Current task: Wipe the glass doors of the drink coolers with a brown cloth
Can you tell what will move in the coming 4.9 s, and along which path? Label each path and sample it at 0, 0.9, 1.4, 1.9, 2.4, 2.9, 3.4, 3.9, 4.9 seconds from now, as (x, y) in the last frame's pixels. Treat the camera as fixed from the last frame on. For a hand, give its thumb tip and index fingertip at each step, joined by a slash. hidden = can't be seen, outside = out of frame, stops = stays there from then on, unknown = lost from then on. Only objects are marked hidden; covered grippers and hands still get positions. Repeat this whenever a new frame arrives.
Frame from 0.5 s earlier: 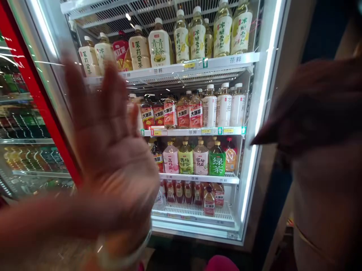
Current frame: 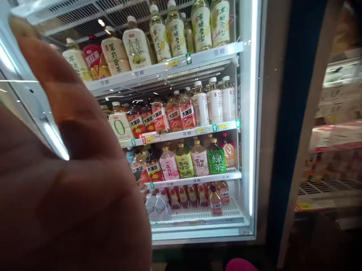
brown cloth: hidden (229, 100) (217, 124) (219, 131) (205, 125) (244, 133) (243, 136) (251, 143) (221, 144)

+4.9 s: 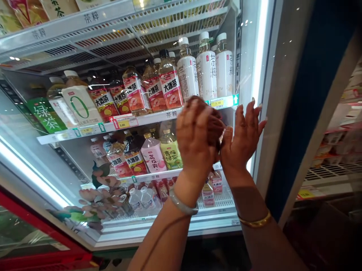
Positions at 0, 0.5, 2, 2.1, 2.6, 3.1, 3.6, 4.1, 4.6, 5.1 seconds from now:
brown cloth: (208, 124) (158, 139) (125, 150) (157, 149) (152, 156) (160, 166) (160, 162) (150, 162) (154, 169) (151, 173)
left hand: (210, 131)/(211, 111) (167, 148)/(157, 123) (134, 156)/(122, 136) (154, 161)/(154, 141) (151, 165)/(150, 150) (161, 171)/(158, 161) (158, 171)/(160, 157) (149, 172)/(150, 158) (156, 178)/(155, 166) (151, 181)/(150, 172)
right hand: (230, 127)/(241, 104) (228, 132)/(235, 108) (183, 147)/(183, 126) (182, 147)/(183, 127) (183, 148)/(183, 127) (183, 148)/(182, 128) (176, 151)/(169, 134) (165, 157)/(159, 140) (165, 160)/(157, 145) (165, 162)/(158, 144)

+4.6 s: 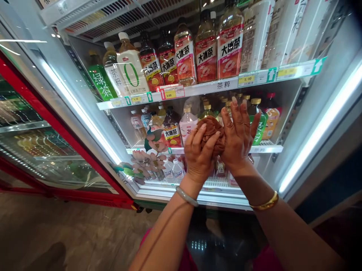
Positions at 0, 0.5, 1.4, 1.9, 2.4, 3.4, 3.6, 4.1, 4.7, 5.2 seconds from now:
brown cloth: (210, 135) (205, 140) (182, 124) (170, 126) (169, 138) (130, 145) (158, 139) (164, 147) (166, 146) (194, 146)
left hand: (210, 144)/(214, 132) (204, 147)/(205, 138) (192, 129)/(190, 113) (182, 129)/(174, 117) (182, 144)/(179, 135) (141, 143)/(128, 133) (162, 147)/(159, 135) (170, 155)/(167, 144) (176, 151)/(170, 140) (207, 155)/(202, 141)
right hand: (221, 129)/(223, 108) (219, 130)/(219, 109) (220, 131)/(219, 111) (221, 132)/(218, 113) (220, 131)/(217, 111) (172, 135)/(169, 117) (171, 134)/(168, 119) (169, 140)/(164, 127) (190, 145)/(184, 129) (215, 151)/(213, 137)

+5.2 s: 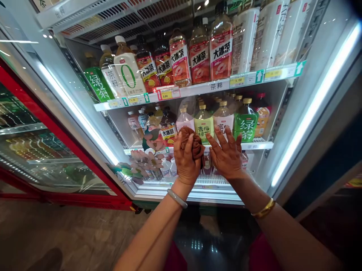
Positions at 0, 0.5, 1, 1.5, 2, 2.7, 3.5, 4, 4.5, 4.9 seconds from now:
brown cloth: (190, 144) (211, 146) (224, 148) (235, 146) (240, 132) (259, 127) (264, 130) (292, 128) (300, 130) (271, 134)
left hand: (203, 152)/(197, 139) (215, 153)/(216, 137) (227, 154)/(234, 141) (235, 153)/(243, 140) (249, 152)/(244, 126) (220, 148)/(221, 130) (225, 146)/(226, 128) (233, 152)/(236, 135) (235, 155)/(243, 139) (235, 156)/(241, 141)
right hand: (211, 149)/(208, 135) (225, 144)/(228, 128) (233, 142)/(234, 126) (241, 140)/(244, 124) (247, 163)/(244, 132) (242, 141)/(246, 132) (250, 142)/(251, 135) (273, 136)/(278, 126) (281, 137)/(307, 118) (264, 141)/(270, 131)

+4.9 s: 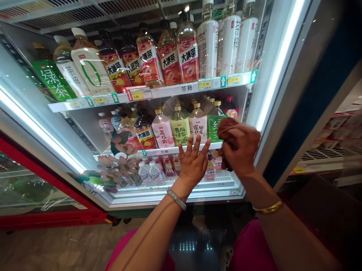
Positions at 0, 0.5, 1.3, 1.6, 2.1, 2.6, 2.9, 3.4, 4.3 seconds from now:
brown cloth: (231, 134) (222, 143) (249, 146) (219, 155) (217, 152) (215, 148) (192, 154) (191, 157) (177, 155)
left hand: (205, 156)/(209, 141) (201, 148)/(197, 130) (205, 155)/(203, 139) (205, 155)/(203, 139) (204, 156)/(204, 140) (196, 159)/(198, 144) (184, 159)/(181, 142) (180, 161)/(177, 146) (167, 162)/(162, 146)
right hand: (227, 141)/(229, 132) (219, 148)/(219, 141) (243, 148)/(251, 139) (216, 157)/(216, 152) (213, 157)/(213, 150) (207, 155)/(208, 148) (191, 160)/(189, 154) (188, 161)/(185, 156) (174, 162)/(170, 155)

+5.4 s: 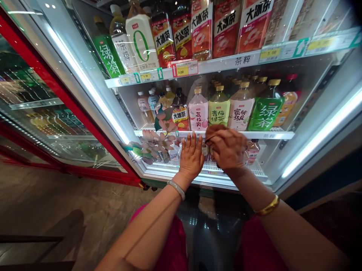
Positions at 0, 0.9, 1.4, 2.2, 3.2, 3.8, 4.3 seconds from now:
brown cloth: (218, 138) (245, 140) (250, 145) (262, 146) (264, 137) (262, 136) (280, 142)
left hand: (201, 152)/(200, 136) (221, 152)/(220, 135) (233, 152)/(233, 133) (239, 152)/(238, 131) (233, 150)/(232, 131) (231, 148)/(228, 129) (248, 155)/(255, 139)
right hand: (211, 144)/(210, 138) (239, 145)/(238, 140) (246, 148)/(244, 142) (252, 150)/(252, 146) (256, 145)/(255, 139) (254, 143)/(254, 135) (274, 147)/(272, 140)

